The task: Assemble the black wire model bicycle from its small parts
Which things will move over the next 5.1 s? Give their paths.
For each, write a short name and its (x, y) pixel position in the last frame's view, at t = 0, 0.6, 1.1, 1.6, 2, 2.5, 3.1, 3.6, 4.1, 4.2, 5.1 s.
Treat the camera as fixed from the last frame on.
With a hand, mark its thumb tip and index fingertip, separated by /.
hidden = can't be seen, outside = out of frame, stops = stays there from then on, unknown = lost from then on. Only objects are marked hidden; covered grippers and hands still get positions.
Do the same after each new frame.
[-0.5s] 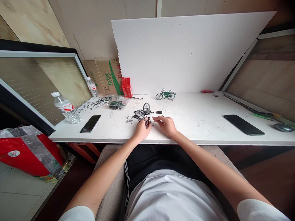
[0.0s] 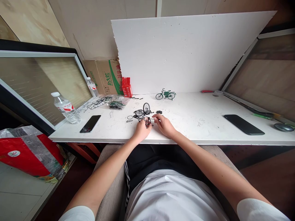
partly assembled black model bicycle: (147, 115) (147, 115) (146, 115) (147, 115) (147, 115) (140, 112) (115, 102) (108, 100) (110, 101) (111, 102) (116, 102)
left hand: (152, 125)/(151, 122) (150, 122)/(151, 121) (149, 123)/(150, 120) (149, 123)/(150, 121) (150, 123)/(150, 121) (145, 120)/(145, 117) (125, 108)/(125, 105) (119, 104)/(118, 103) (120, 105)/(120, 104) (121, 106)/(121, 105) (126, 107)/(126, 105)
right hand: (156, 119)/(152, 117) (156, 120)/(153, 119) (157, 119)/(154, 117) (156, 121)/(154, 121) (156, 122)/(155, 122) (155, 122)/(154, 123) (167, 113)/(167, 106) (167, 116)/(167, 110) (152, 115)/(149, 116) (146, 116)/(144, 117) (134, 113)/(134, 113)

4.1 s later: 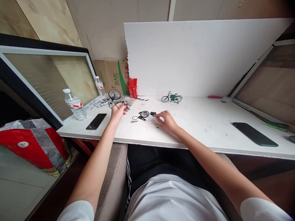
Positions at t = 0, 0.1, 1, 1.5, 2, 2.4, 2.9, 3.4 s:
partly assembled black model bicycle: (117, 101) (119, 101) (124, 102) (138, 109) (148, 113) (152, 116) stops
thin black wire ring: (135, 118) (135, 118) (139, 116) (156, 120) (164, 118) (162, 122) (159, 123) (159, 123)
left hand: (127, 105)/(126, 104) (128, 106)/(127, 105) (132, 107)/(132, 106) (146, 115)/(146, 113) (155, 120)/(155, 119) (157, 124)/(156, 123) stops
right hand: (157, 117)/(155, 118) (152, 117)/(149, 118) (140, 114)/(139, 114) (158, 118)/(157, 119) (166, 116)/(166, 117) (164, 118)/(162, 120) (162, 122)/(159, 121) (162, 122)/(161, 119)

